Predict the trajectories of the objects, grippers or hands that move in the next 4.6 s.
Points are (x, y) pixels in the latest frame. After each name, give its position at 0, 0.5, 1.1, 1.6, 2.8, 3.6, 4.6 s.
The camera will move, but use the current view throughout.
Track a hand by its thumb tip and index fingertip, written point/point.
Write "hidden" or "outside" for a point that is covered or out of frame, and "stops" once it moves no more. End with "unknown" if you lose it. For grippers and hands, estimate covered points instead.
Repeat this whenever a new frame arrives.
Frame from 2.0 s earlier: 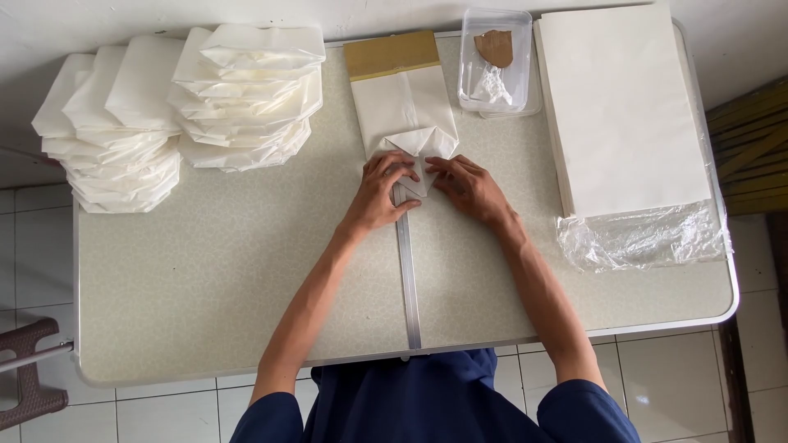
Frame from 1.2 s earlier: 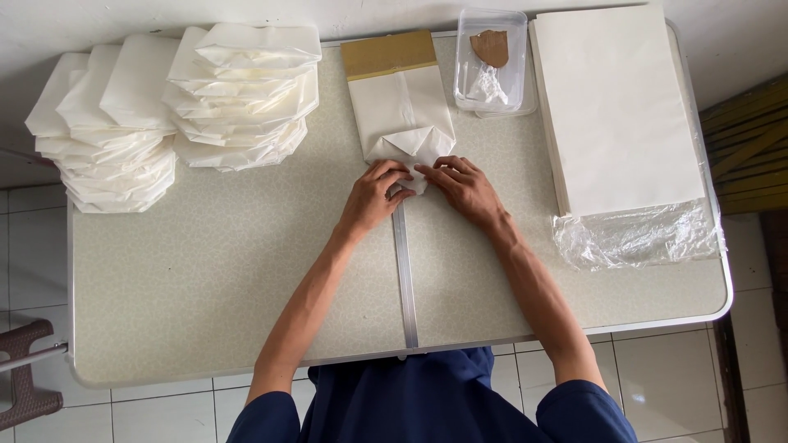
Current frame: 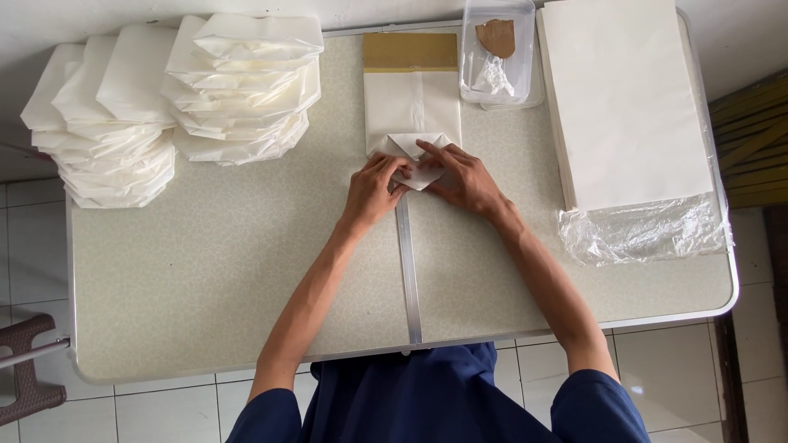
left hand: (411, 188)/(410, 170) (415, 181)/(412, 165) (410, 166)/(405, 159) (410, 166)/(406, 164) (408, 164)/(402, 166) (406, 161)/(401, 150) (396, 174)/(402, 158)
right hand: (423, 184)/(417, 142) (420, 183)/(415, 146) (421, 169)/(425, 134) (422, 170)/(424, 134) (417, 163)/(423, 125) (415, 159)/(419, 131) (410, 157)/(420, 123)

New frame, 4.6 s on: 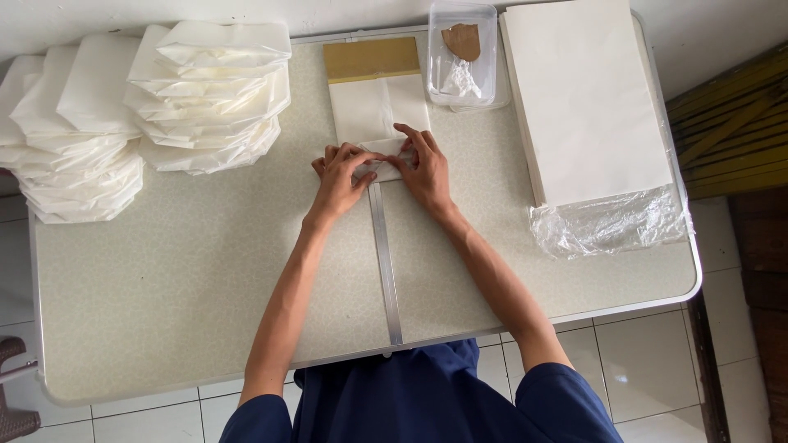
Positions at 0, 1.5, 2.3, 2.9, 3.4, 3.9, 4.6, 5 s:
left hand: (377, 175)/(381, 160) (381, 170)/(389, 156) (386, 175)/(377, 155) (383, 178)/(375, 179) (383, 168)/(381, 156) (385, 167)/(383, 133) (352, 151)/(337, 117) (345, 150)/(321, 124)
right hand: (389, 158)/(397, 125) (407, 163)/(419, 117) (398, 176)/(407, 125) (394, 188)/(390, 151) (393, 182)/(396, 132) (393, 180)/(402, 128) (393, 177)/(413, 116) (394, 177)/(422, 112)

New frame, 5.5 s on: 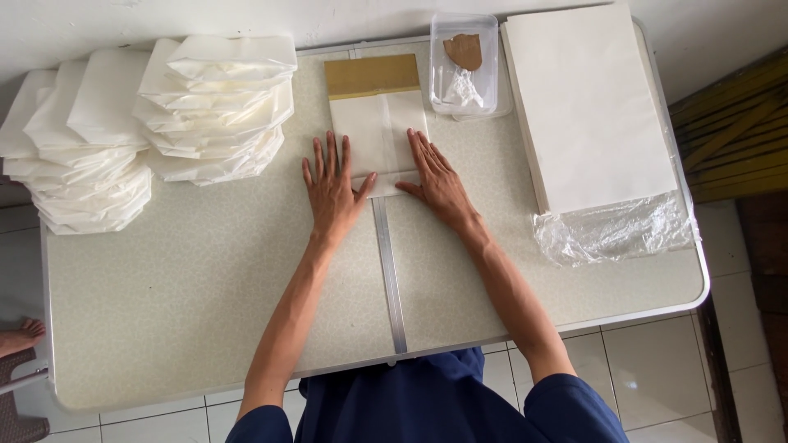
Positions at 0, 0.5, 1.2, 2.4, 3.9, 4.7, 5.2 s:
white paper bag: (380, 141) (379, 138) (381, 134) (388, 122) stops
gold cardboard template: (372, 76) (367, 74) (375, 68) (382, 40) (388, 35) (378, 38) (381, 39)
left hand: (377, 176)/(346, 138) (387, 184)/(344, 135) (375, 177)/(337, 153) (368, 169)/(359, 166) (341, 162)/(362, 155) (324, 163)/(358, 160) (355, 168)/(360, 175)
right hand: (392, 185)/(409, 130) (397, 177)/(430, 122) (421, 162)/(440, 123) (412, 166)/(459, 116) (442, 149)/(424, 164) (447, 145)/(431, 167) (435, 147)/(427, 169)

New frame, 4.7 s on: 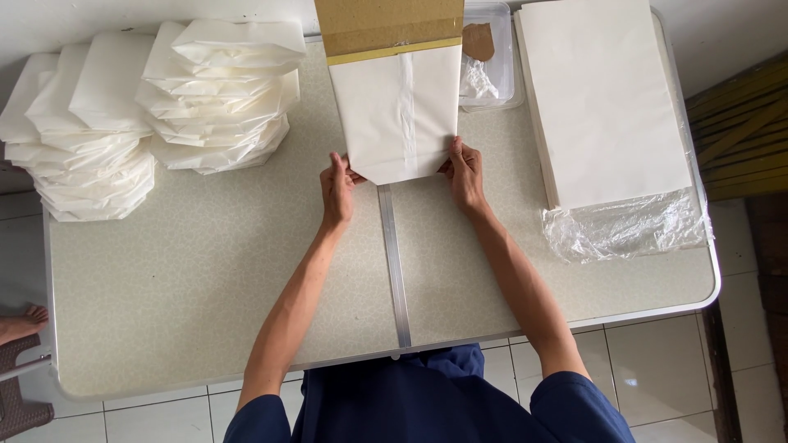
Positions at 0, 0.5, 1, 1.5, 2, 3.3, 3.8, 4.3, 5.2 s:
white paper bag: (398, 116) (400, 116) (402, 119) (390, 153) (392, 131) (397, 153) (400, 153) (398, 153) (390, 146)
gold cardboard template: (392, 27) (394, 28) (397, 29) (334, 95) (314, 107) (314, 140) (315, 143) (314, 143) (303, 133)
left hand: (333, 155)/(367, 153) (364, 160)/(368, 168) (360, 158)/(372, 166) (380, 163)/(360, 143) (355, 154)/(309, 144) (354, 153)/(345, 152) (349, 148)/(354, 154) (349, 147)/(352, 155) (346, 141)/(349, 137)
right hand: (458, 139)/(441, 161) (446, 141)/(437, 163) (464, 139)/(450, 173) (453, 137)/(436, 160) (444, 143)/(452, 111) (451, 136)/(455, 106) (460, 128)/(459, 99) (459, 128)/(457, 99) (445, 141)/(467, 104)

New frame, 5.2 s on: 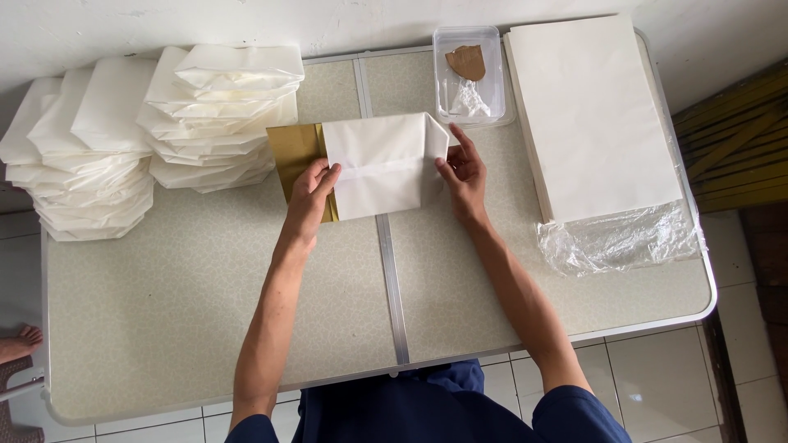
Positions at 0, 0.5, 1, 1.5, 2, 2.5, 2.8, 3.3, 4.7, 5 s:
white paper bag: (384, 166) (394, 155) (393, 159) (391, 159) (394, 157) (396, 157) (444, 148) (442, 148) (484, 107) (476, 115)
gold cardboard template: (299, 155) (315, 156) (317, 158) (314, 162) (317, 162) (317, 163) (344, 158) (342, 160) (386, 209) (396, 228)
left hand: (341, 163)/(344, 158) (303, 157)/(297, 137) (321, 157)/(309, 163) (318, 161)/(310, 167) (320, 160)/(313, 170) (321, 160)/(313, 169) (302, 155)/(296, 162) (295, 157)/(290, 162) (334, 175)/(322, 176) (361, 193)/(348, 162)
right hand: (438, 161)/(458, 125) (448, 152)/(477, 119) (449, 156)/(470, 118) (449, 153)/(513, 121) (453, 151)/(519, 127) (453, 152)/(517, 128) (496, 145)/(546, 140) (488, 142)/(512, 119) (522, 144)/(529, 135) (503, 149)/(521, 134)

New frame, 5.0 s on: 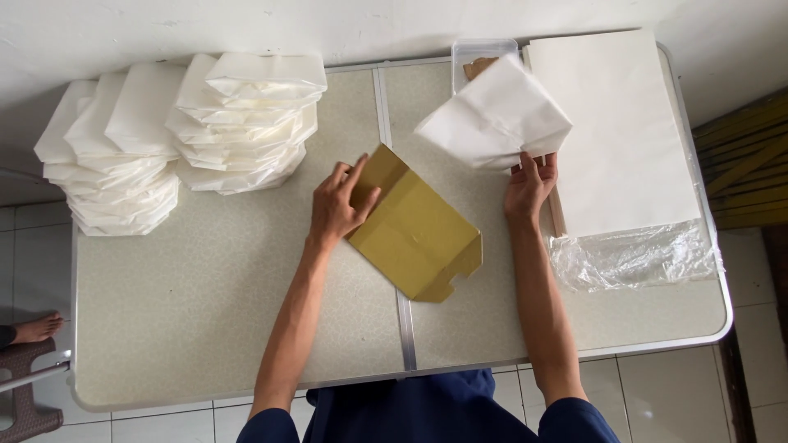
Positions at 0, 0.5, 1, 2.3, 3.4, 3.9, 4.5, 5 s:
white paper bag: (496, 117) (448, 139) (407, 143) (270, 59) (251, 52) stops
gold cardboard template: (411, 226) (414, 238) (410, 238) (403, 220) (408, 214) (421, 208) stops
flat white paper sheet: (611, 132) (611, 132) (611, 132) (611, 132) (611, 132) (611, 132) (644, 127) (632, 123)
left hand: (378, 190)/(367, 160) (384, 186)/(387, 170) (383, 175)/(377, 168) (400, 219)/(393, 223) (421, 208)/(432, 193) (531, 164)/(532, 148) (588, 122)/(576, 119) (589, 123)/(562, 121)
right hand: (522, 151)/(541, 136) (467, 170)/(482, 149) (437, 169)/(450, 134) (338, 20)/(349, 22) (459, 95)/(447, 73) (544, 146)/(567, 106) (588, 124)/(611, 95) (576, 131)/(591, 111)

